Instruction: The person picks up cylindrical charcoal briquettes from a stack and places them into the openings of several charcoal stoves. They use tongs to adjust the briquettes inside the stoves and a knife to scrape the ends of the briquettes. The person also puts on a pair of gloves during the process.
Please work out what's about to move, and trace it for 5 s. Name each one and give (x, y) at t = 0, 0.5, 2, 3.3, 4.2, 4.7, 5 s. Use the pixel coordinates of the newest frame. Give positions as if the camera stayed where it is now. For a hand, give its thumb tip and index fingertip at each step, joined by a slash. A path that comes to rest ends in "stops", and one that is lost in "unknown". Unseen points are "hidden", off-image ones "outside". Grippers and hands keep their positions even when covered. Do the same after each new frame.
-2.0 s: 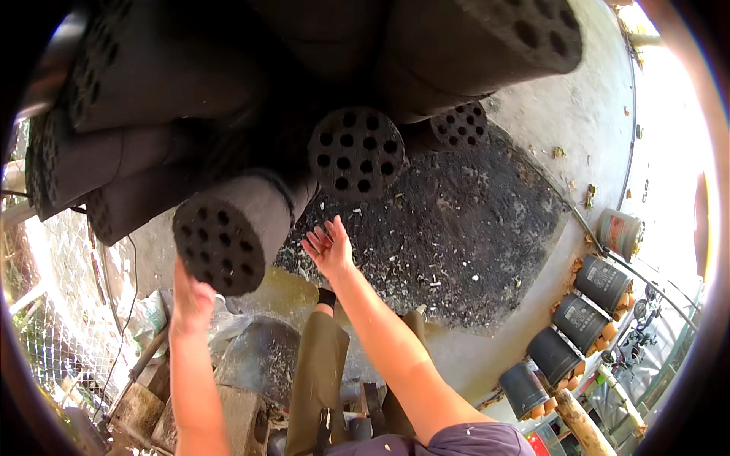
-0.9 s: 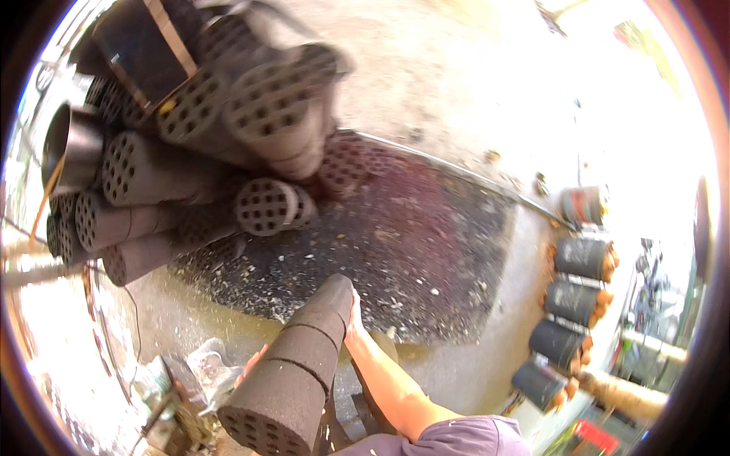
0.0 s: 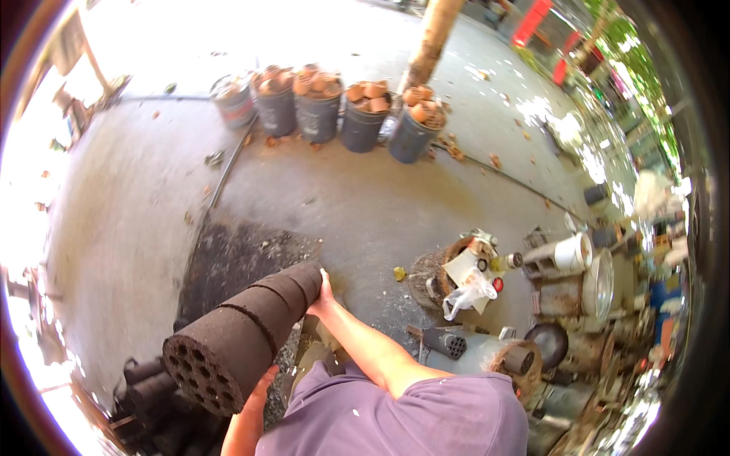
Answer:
black honeycomb briquette: (217, 359) (311, 191) (586, 229) (599, 406) outside outside outside
black honeycomb briquette: (257, 319) (382, 186) (588, 249) (584, 427) outside outside outside
black honeycomb briquette: (281, 298) (388, 194) (575, 259) (568, 431) hidden hidden hidden
black honeycomb briquette: (295, 285) (431, 186) (589, 259) (579, 435) hidden hidden hidden
black honeycomb briquette: (305, 278) (419, 194) (576, 266) (567, 436) hidden hidden hidden
black honeycomb briquette: (311, 271) (412, 199) (560, 274) (551, 438) hidden hidden hidden
left hand: (273, 367)/(254, 349) (386, 211)/(369, 185) (603, 220)/(605, 231) (608, 407)/(605, 416) outside outside unknown
right hand: (324, 268)/(294, 276) (429, 201)/(408, 189) (564, 275)/(563, 273) (554, 441)/(556, 436) outside unknown

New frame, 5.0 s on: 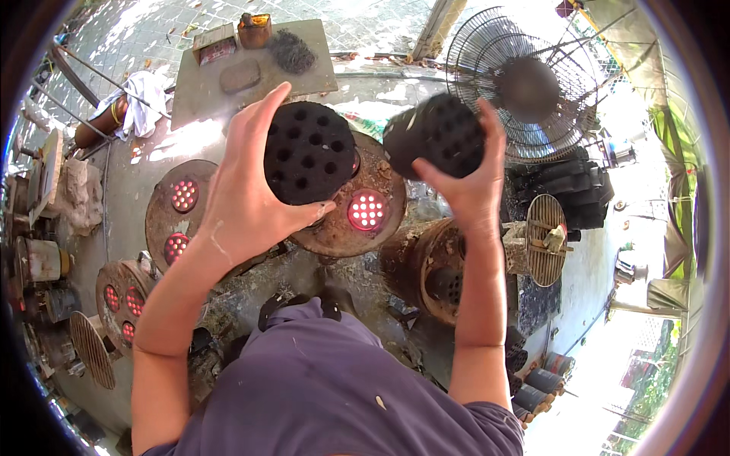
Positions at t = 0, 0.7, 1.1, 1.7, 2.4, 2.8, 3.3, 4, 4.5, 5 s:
black honeycomb briquette: (436, 137) (380, 201) (376, 204) (371, 208) stops
black honeycomb briquette: (308, 153) (157, 141) (178, 185) (174, 193) stops
black honeycomb briquette: hidden (320, 184) (301, 176) (345, 144) (343, 156) stops
black honeycomb briquette: hidden hidden (269, 186) (299, 180) (162, 244) (164, 247) (165, 253) stops
left hand: (315, 200)/(284, 89) (170, 155)/(130, 113) (185, 192)/(159, 172) (311, 224)/(296, 155) (181, 246)/(149, 229) (175, 251)/(146, 239) (245, 346)/(240, 340) (277, 374)/(273, 371) (284, 378)/(280, 375) (268, 370)/(265, 366)
right hand: (416, 168)/(476, 104) (368, 207)/(400, 168) (309, 218)/(290, 147) (341, 160)/(347, 122) (308, 192)/(302, 180) (223, 233)/(217, 230) (269, 298)/(272, 296) (301, 321)/(299, 320) (294, 319)/(295, 317) (217, 230)/(213, 223)

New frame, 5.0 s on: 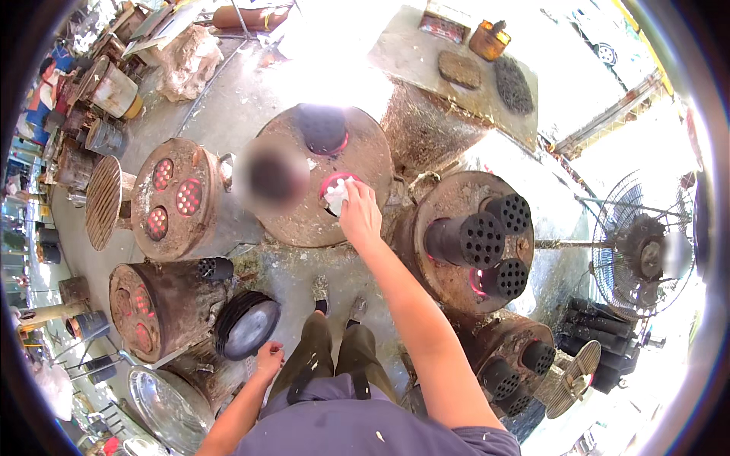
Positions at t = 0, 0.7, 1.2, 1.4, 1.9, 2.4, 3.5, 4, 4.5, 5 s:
black honeycomb briquette: (474, 239) (474, 239) (474, 239) (474, 239) (474, 239) (474, 239) (364, 175) (341, 182) (342, 174) hidden
left hand: (281, 353)/(281, 347) (256, 336)/(257, 331) (254, 336)/(255, 332) (256, 332)/(257, 328) (250, 338)/(251, 334) (251, 324)/(252, 319) (251, 314)/(252, 310) (241, 322)/(243, 317) (276, 319)/(279, 316) (370, 407)/(372, 405)
right hand: (349, 197)/(349, 188) (351, 238)/(349, 231) (330, 278)/(325, 280) (343, 259)/(339, 260) (327, 252)/(334, 252) (350, 223)/(354, 222) (349, 194)/(365, 149) (323, 201)/(335, 163) (352, 413)/(355, 408) outside

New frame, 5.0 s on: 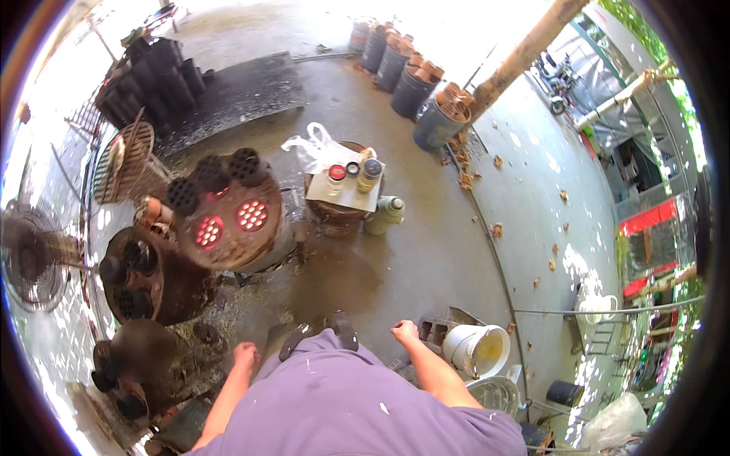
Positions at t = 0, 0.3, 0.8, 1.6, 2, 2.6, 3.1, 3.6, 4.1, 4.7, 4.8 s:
left hand: (254, 350)/(254, 345) (293, 284)/(294, 281) (378, 217)/(377, 217) (406, 144)/(407, 145) (374, 90)/(371, 90) (317, 108)/(315, 109) (213, 70)/(211, 72) (175, 82)/(167, 84) (172, 78)/(165, 69) (176, 70)/(163, 67) (173, 60)/(161, 54)
right hand: (394, 329)/(396, 328) (403, 330)/(407, 337) (444, 297)/(446, 303) (453, 126)/(451, 127) (442, 105)/(443, 106) (333, 68)/(335, 68) (299, 75)/(298, 76) (214, 80)/(214, 84) (212, 98)/(212, 101) stops

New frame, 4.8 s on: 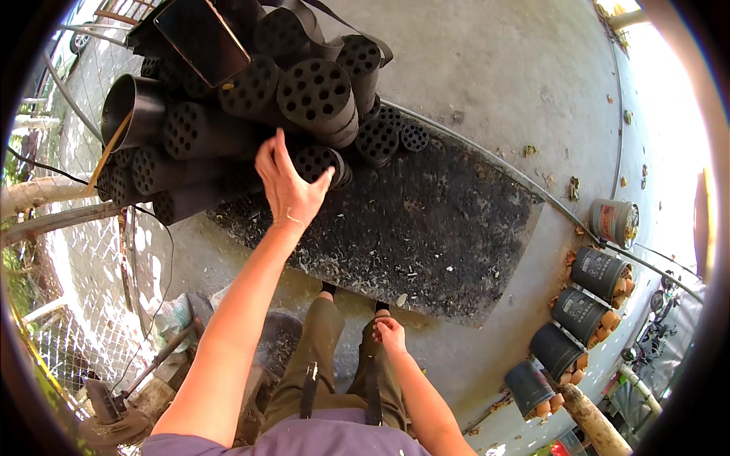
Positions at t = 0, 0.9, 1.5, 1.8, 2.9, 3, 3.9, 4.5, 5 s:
black honeycomb briquette: (316, 93) (311, 173) (271, 191) (253, 195) (246, 234) (248, 230) (325, 397) (443, 436) (534, 441)
stack of black honeycomb briquettes: (322, 168) (322, 168) (324, 175) (324, 173) (318, 189) (323, 184) (411, 342) (482, 446) outside
left hand: (328, 169)/(284, 126) (319, 194)/(292, 143) (316, 203)/(305, 189) (312, 201)/(303, 185) (292, 231)/(278, 204) (291, 233)/(278, 206) (363, 369)/(384, 348) outside/(518, 446) outside
right hand: (380, 323)/(377, 321) (362, 297)/(360, 295) (351, 181)/(344, 186) (349, 163)/(326, 161) (353, 170)/(329, 174) (353, 167)/(330, 171) (424, 302)/(398, 296) (476, 417)/(470, 396) (488, 444)/(498, 431)

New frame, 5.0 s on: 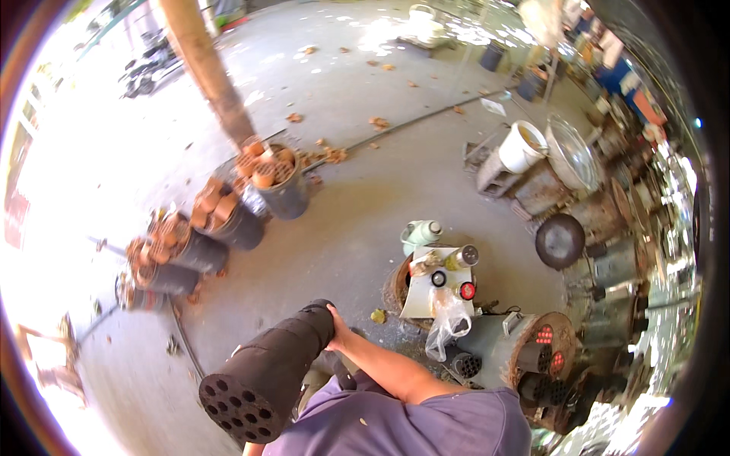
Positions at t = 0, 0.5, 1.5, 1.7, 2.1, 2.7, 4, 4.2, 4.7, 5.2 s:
black honeycomb briquette: (249, 397) (311, 163) (540, 145) (571, 168) (601, 191) (636, 200) (680, 236) (682, 233) (673, 250) hidden
stack of black honeycomb briquettes: (297, 340) (371, 169) (550, 173) (580, 198) (609, 222) (642, 233) (669, 233) (671, 231) (678, 235) (678, 233)
left hand: (261, 379)/(262, 363) (339, 151)/(345, 148) (553, 134)/(558, 142) (584, 161)/(587, 169) (617, 195)/(617, 200) (646, 207)/(644, 206) (674, 239)/(677, 228) (676, 238)/(679, 228) stops
right hand: (331, 304)/(309, 317) (399, 183)/(376, 175) (544, 200)/(537, 188) (570, 224)/(566, 212) (602, 246)/(593, 235) (639, 255)/(634, 244) (686, 232)/(689, 233) (682, 231)/(687, 229) (671, 248)/(676, 251) (661, 250)/(660, 251)

